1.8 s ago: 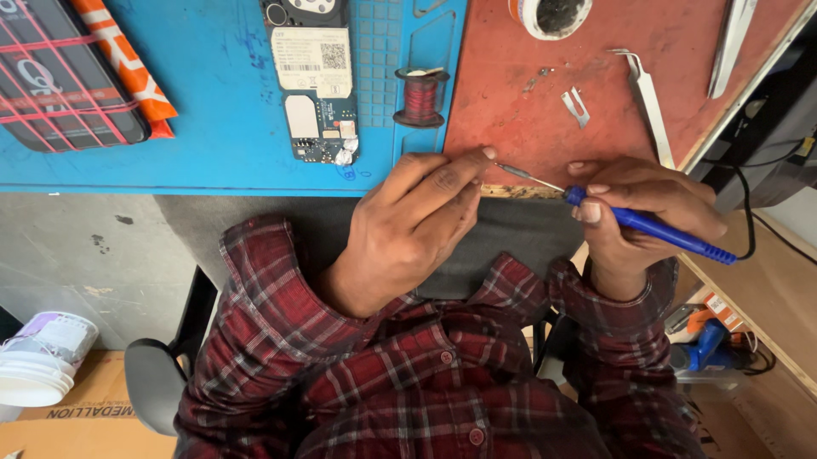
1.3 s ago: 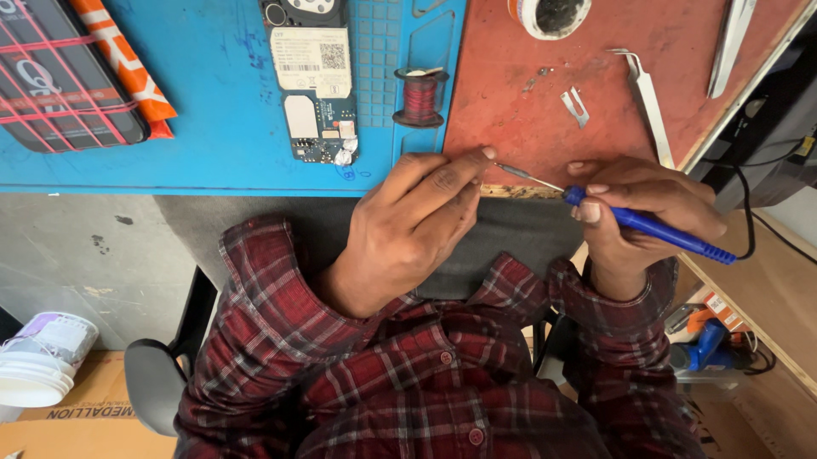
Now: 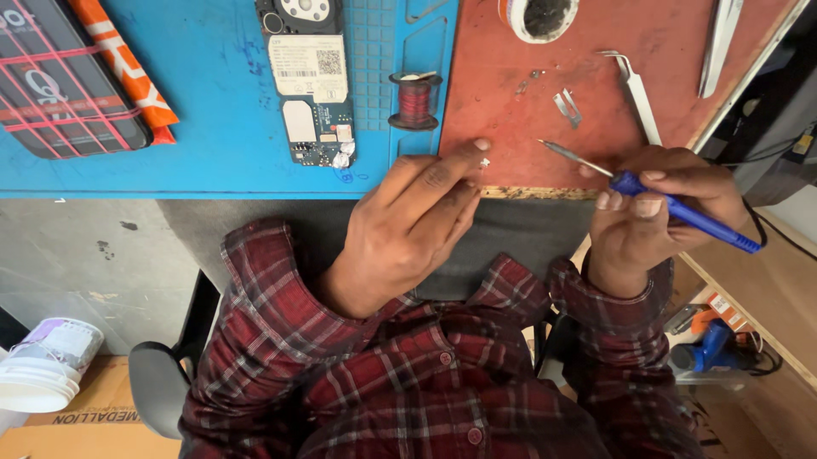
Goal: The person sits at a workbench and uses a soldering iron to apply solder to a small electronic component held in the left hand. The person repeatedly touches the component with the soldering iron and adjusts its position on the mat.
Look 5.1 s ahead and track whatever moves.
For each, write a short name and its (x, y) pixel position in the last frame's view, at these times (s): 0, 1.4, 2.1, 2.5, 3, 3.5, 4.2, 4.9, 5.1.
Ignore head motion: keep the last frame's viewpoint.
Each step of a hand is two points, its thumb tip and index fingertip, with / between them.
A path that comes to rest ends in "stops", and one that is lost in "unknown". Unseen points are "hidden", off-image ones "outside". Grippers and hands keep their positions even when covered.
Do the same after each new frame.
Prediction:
blue soldering iron: (657, 200) (717, 222) (676, 243) (626, 231) (660, 247) (716, 236) (655, 246) (666, 233) (676, 235)
spool of red wire: (414, 102) (414, 102) (464, 108) (419, 164) (370, 226) (337, 207) (458, 247) hidden hidden
left hand: (476, 188)/(470, 181) (459, 171)/(387, 39) (519, 196)/(499, 100) (565, 356)/(594, 321) (420, 276)/(424, 254) (420, 235)/(426, 221) (548, 282)/(588, 241) (441, 264)/(496, 262) (449, 260)/(468, 246)
right hand: (652, 197)/(662, 175) (699, 275)/(687, 236) (614, 269)/(648, 233) (565, 239)/(587, 235) (625, 225)/(615, 239) (648, 232)/(675, 235) (558, 281)/(612, 267) (591, 234)/(631, 248) (594, 231)/(637, 251)

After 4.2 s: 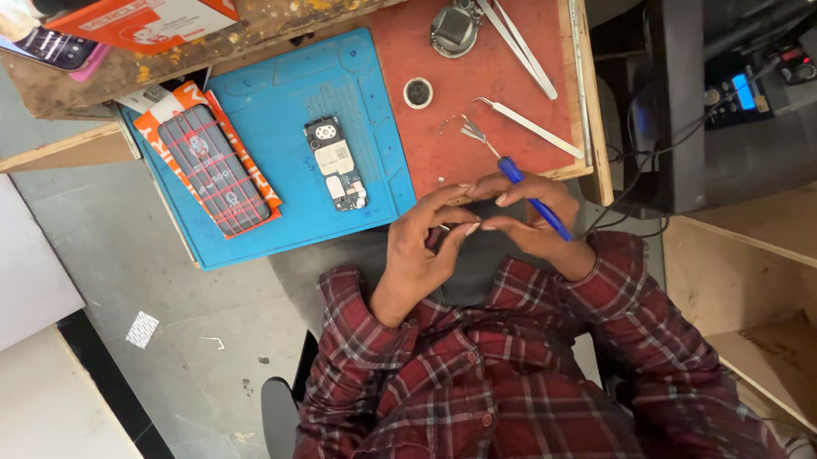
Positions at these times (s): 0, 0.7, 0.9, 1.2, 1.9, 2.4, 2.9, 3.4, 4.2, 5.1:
blue soldering iron: (521, 182) (531, 176) (534, 174) (528, 186) (534, 175) (528, 179) (531, 177) (528, 180) (538, 169) (503, 155)
spool of red wire: (434, 237) hidden hidden hidden (363, 240) (380, 232) (437, 215) hidden hidden (400, 152)
left hand: (470, 224)/(461, 183) (399, 224)/(416, 206) (396, 215)/(395, 198) (495, 218)/(483, 182) (396, 223)/(397, 222) (432, 222)/(408, 178) (470, 204)/(469, 200) (477, 212)/(470, 185) (427, 166)/(421, 163) (420, 130)/(412, 128)
right hand: (485, 227)/(500, 201) (497, 196)/(511, 190) (496, 193)/(512, 189) (490, 203)/(506, 197) (493, 190)/(512, 187) (491, 196)/(507, 192) (491, 196)/(506, 189) (489, 200)/(504, 193) (542, 182)/(525, 152) (490, 153)/(494, 141)

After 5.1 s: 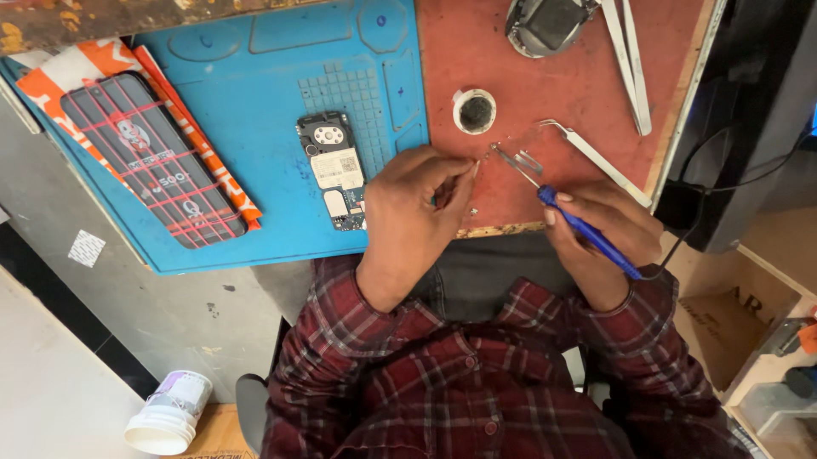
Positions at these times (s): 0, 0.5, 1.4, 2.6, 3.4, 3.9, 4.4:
blue soldering iron: (569, 217) (568, 222) (573, 226) (555, 229) (556, 227) (558, 227) (566, 228)
left hand: (473, 170)/(463, 167) (472, 173)/(464, 174) (466, 180)/(464, 179) (458, 188)/(459, 185) (468, 183)/(464, 183) stops
right hand: (551, 206)/(563, 198) (546, 207)/(561, 198) (546, 212)/(563, 204) (534, 213)/(550, 209) (533, 216)/(550, 207) (539, 212)/(555, 208) (543, 214)/(559, 206)

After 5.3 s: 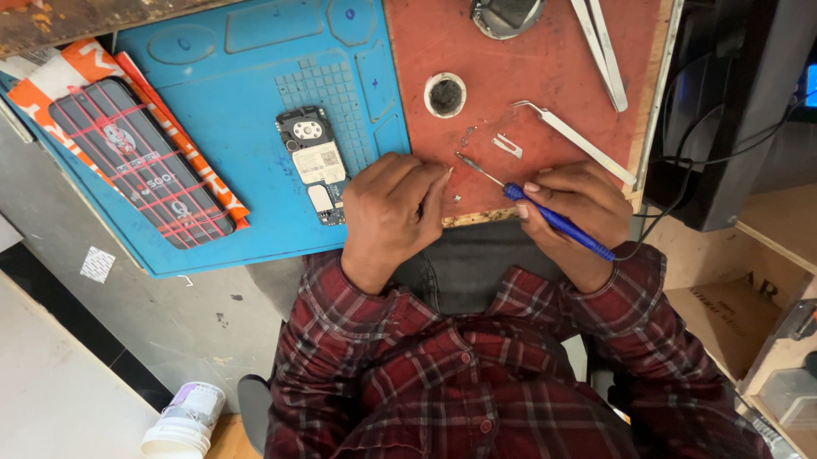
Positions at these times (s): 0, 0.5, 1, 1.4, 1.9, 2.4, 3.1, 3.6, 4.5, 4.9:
blue soldering iron: (539, 209) (546, 209) (538, 208) (544, 206) (558, 206) (541, 257) (560, 244) (580, 215) (588, 211) (568, 209)
left hand: (442, 174)/(439, 172) (445, 173)/(440, 174) (444, 173)/(439, 177) (425, 176)/(419, 182) (425, 188)/(416, 196) (424, 197)/(418, 207) (420, 226)/(413, 224) (435, 215)/(425, 214) (430, 202)/(424, 197) (428, 202)/(420, 200)
right hand: (516, 196)/(532, 189) (521, 198)/(537, 188) (514, 201)/(532, 191) (521, 196)/(537, 186) (533, 210)/(543, 192) (521, 263)/(526, 247) (533, 248)/(554, 230) (549, 220)/(565, 203) (572, 212)/(582, 203) (544, 211)/(565, 199)

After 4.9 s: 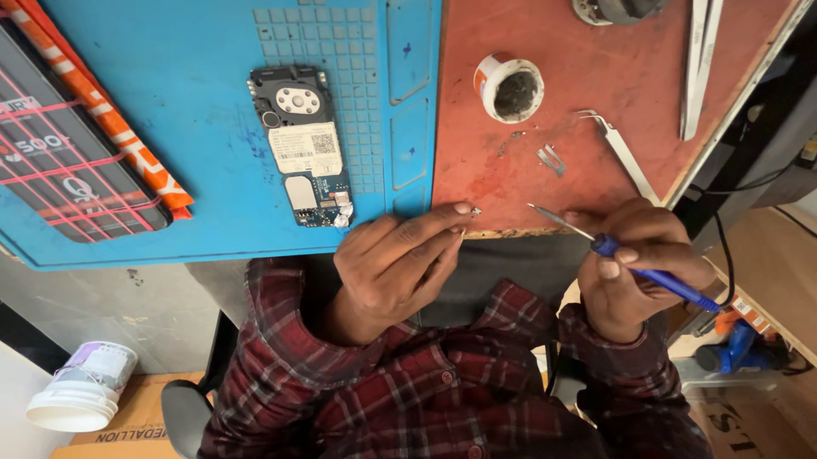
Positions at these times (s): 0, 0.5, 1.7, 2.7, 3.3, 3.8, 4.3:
blue soldering iron: (634, 261) (611, 274) (596, 268) (594, 272) (596, 266) (590, 267) (586, 267)
right hand: (606, 259)/(629, 248) (586, 264)/(609, 255) (567, 253)/(596, 247) (568, 256)/(591, 249) (554, 266)/(585, 251) (550, 264)/(576, 248) (548, 262)/(574, 245)

